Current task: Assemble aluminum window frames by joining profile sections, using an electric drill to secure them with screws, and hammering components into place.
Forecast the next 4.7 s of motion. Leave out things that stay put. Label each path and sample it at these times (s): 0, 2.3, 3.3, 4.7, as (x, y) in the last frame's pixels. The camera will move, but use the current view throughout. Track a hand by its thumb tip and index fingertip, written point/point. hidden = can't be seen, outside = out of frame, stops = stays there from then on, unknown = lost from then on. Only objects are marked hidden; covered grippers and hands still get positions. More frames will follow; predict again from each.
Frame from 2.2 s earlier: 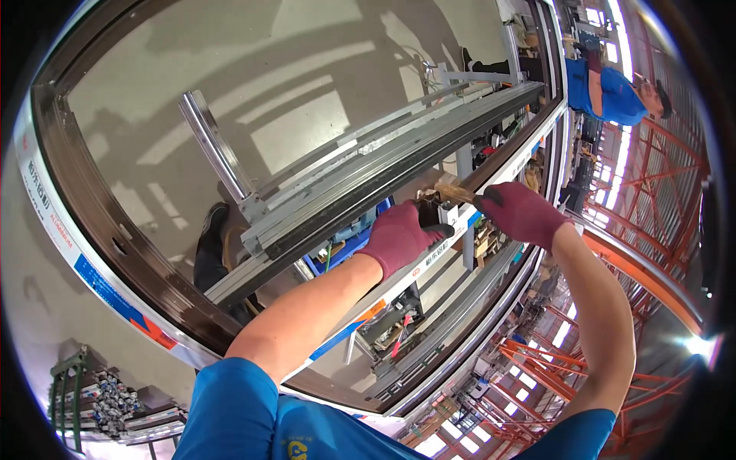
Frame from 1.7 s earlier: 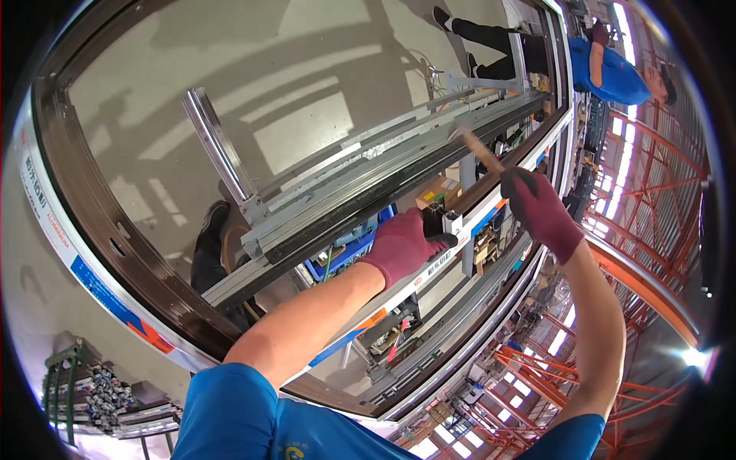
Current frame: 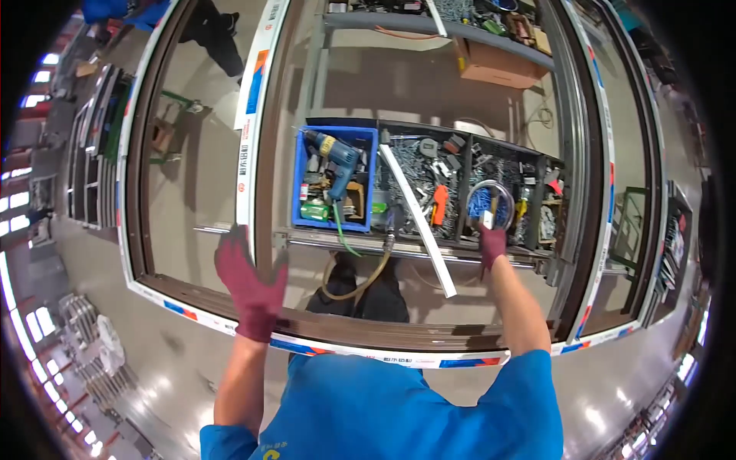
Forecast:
blue electric drill with yellow tape: (339, 155) (228, 386) (256, 353) (122, 255)
left hand: (284, 260)/(244, 230) (193, 363)/(206, 348) (248, 357)/(246, 343) (130, 239)/(127, 227)
right hand: (477, 225)/(482, 228) (253, 391)/(239, 365) (289, 353)/(263, 319) (134, 253)/(149, 244)

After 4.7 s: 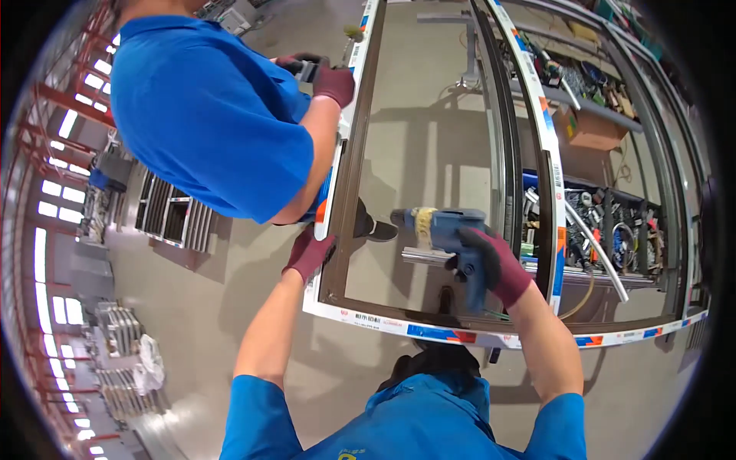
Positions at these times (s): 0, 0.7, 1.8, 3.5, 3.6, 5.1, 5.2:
blue electric drill with yellow tape: (449, 228) (409, 160) (404, 162) (411, 167) (410, 166) (401, 165) (395, 163)
left hand: (334, 238)/(321, 226) (320, 237)/(317, 239) (321, 237)/(314, 237) (310, 249)/(305, 248) (307, 248)/(301, 246) stops
right hand: (464, 230)/(454, 231) (422, 160)/(411, 168) (418, 162)/(411, 168) (426, 168)/(418, 173) (423, 167)/(415, 172) (410, 166)/(408, 170) (404, 164)/(400, 169)

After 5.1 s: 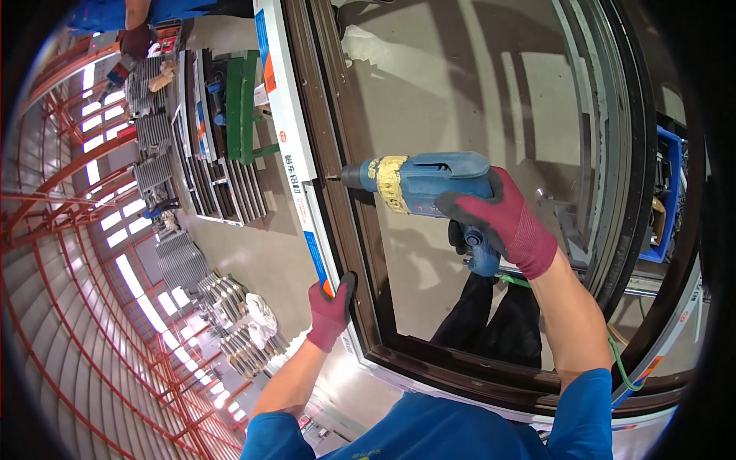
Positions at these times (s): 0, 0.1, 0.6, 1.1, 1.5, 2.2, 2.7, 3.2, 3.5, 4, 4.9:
blue electric drill with yellow tape: (431, 184) (417, 186) (490, 199) (531, 324) (545, 228) (603, 209) (600, 194) (597, 185) (598, 187) (605, 194) (610, 188)
left hand: (346, 286)/(338, 278) (342, 285)/(334, 276) (347, 278)/(327, 261) (505, 404)/(509, 315) (528, 285)/(543, 261) (579, 252)/(588, 231) (581, 232)/(586, 226) (582, 228)/(589, 217) (585, 235)/(588, 226) (592, 235)/(597, 229) (599, 233)/(601, 232)
right hand: (447, 205)/(448, 173) (433, 208)/(433, 178) (520, 228)/(498, 196) (455, 414)/(572, 311) unknown

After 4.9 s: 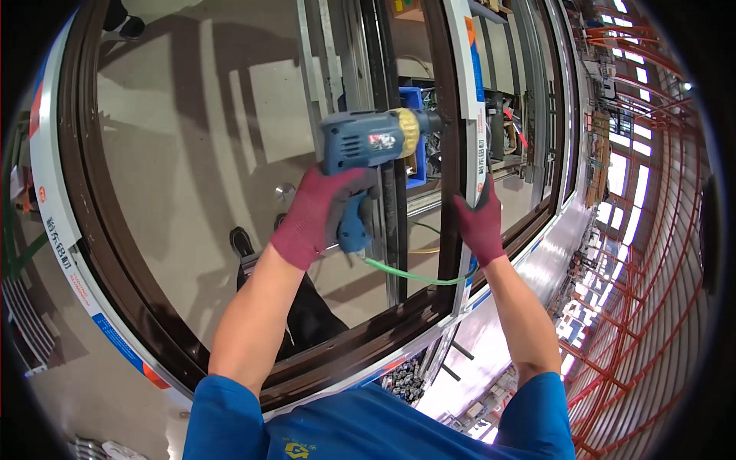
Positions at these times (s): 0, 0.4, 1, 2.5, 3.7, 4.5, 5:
blue electric drill with yellow tape: (366, 139) (360, 167) (363, 164) (377, 163) (491, 302) (490, 187) (392, 118)
left hand: (369, 175)/(368, 175) (359, 208)/(361, 205) (364, 203)/(365, 199) (377, 198)/(374, 194) (468, 332)/(467, 305) (454, 199)/(423, 177) (428, 222)/(405, 208)
right hand: (455, 197)/(473, 174) (452, 197)/(472, 175) (454, 198)/(474, 176) (453, 196)/(478, 175) (455, 356)/(470, 316) (485, 215)/(483, 212) (386, 148)/(390, 147)

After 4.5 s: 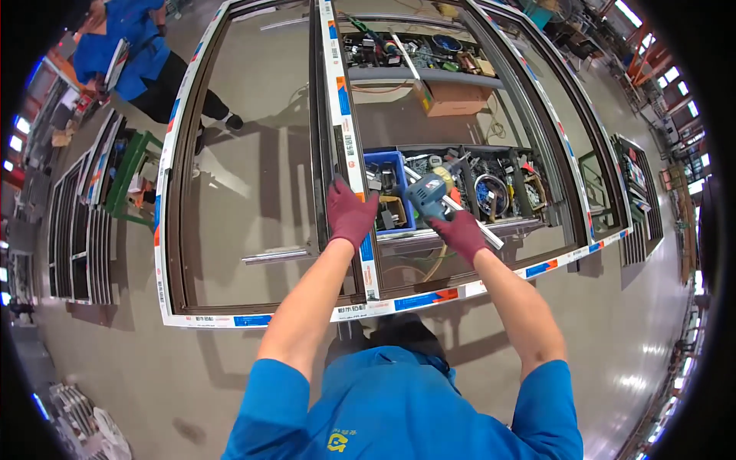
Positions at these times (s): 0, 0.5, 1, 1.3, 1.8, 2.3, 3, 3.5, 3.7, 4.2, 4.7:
blue electric drill with yellow tape: (428, 193) (380, 177) (389, 174) stops
black and silver pneumatic screwdriver: hidden (434, 215) (434, 215) (434, 215) (434, 215) (434, 215) (434, 215) (434, 215) (421, 226) (437, 206) (482, 131)
blue screw: hidden hidden hidden hidden (484, 200) (474, 176) (417, 228) (387, 267) (389, 265) (394, 259) (362, 197)
left hand: (373, 198)/(338, 181) (351, 217)/(327, 203) (340, 218)/(319, 206) (341, 218)/(323, 205) (340, 220)/(319, 208) (358, 214)/(340, 186) (419, 234)/(421, 232) (393, 268)/(394, 269) (397, 289)/(398, 290) (401, 262)/(400, 264) (374, 196)/(373, 191)
right hand: (428, 221)/(445, 230) (376, 200)/(386, 203) (447, 190)/(450, 184) (482, 204)/(483, 203) (483, 201)/(486, 202) (473, 175)/(470, 182) (433, 237)/(422, 244) (434, 219)/(440, 220) (419, 232)/(429, 231) (435, 218)/(433, 218) (519, 164)/(477, 156)

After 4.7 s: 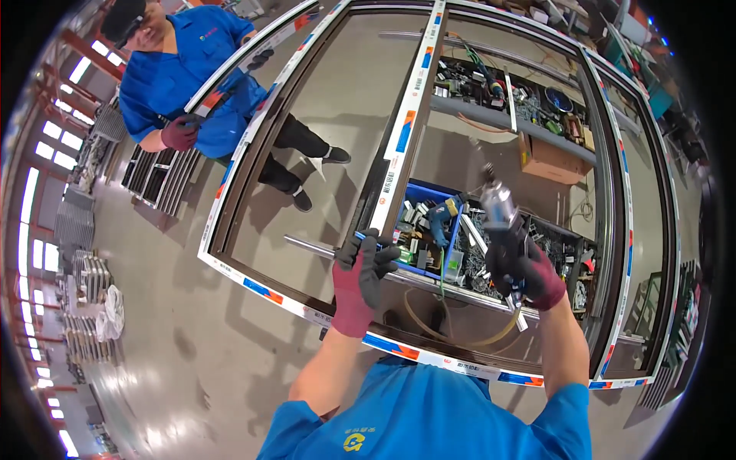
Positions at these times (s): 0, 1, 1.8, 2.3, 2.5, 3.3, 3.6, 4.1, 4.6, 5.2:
black and silver pneumatic screwdriver: (500, 216) (425, 293) (457, 282) (480, 254) (484, 241) (465, 191) (461, 192) (457, 196) (453, 196) (447, 192)
blue screw: (361, 236) (346, 251) (393, 222) (429, 197) (427, 193) (412, 167) (407, 169) (404, 175) stops
short aluminum profile bar: (247, 55) (247, 55) (247, 55) (247, 55) (247, 55) (310, 180) (305, 181) (308, 167) stops
left hand: (368, 239)/(376, 234) (353, 254)/(360, 248) (382, 284)/(385, 268) (357, 265)/(355, 254) (361, 238)/(354, 230) (364, 179)/(374, 194) (368, 178)/(377, 197) (369, 175)/(381, 193) (380, 170)/(383, 182) (380, 168)/(382, 184)
right hand: (517, 269)/(490, 240) (439, 330)/(438, 278) (462, 310)/(461, 280) (487, 285)/(484, 265) (495, 267)/(493, 246) (487, 212)/(482, 195) (482, 210)/(481, 196) (480, 214)/(478, 197) (477, 214)/(475, 196) (470, 210)/(466, 190)

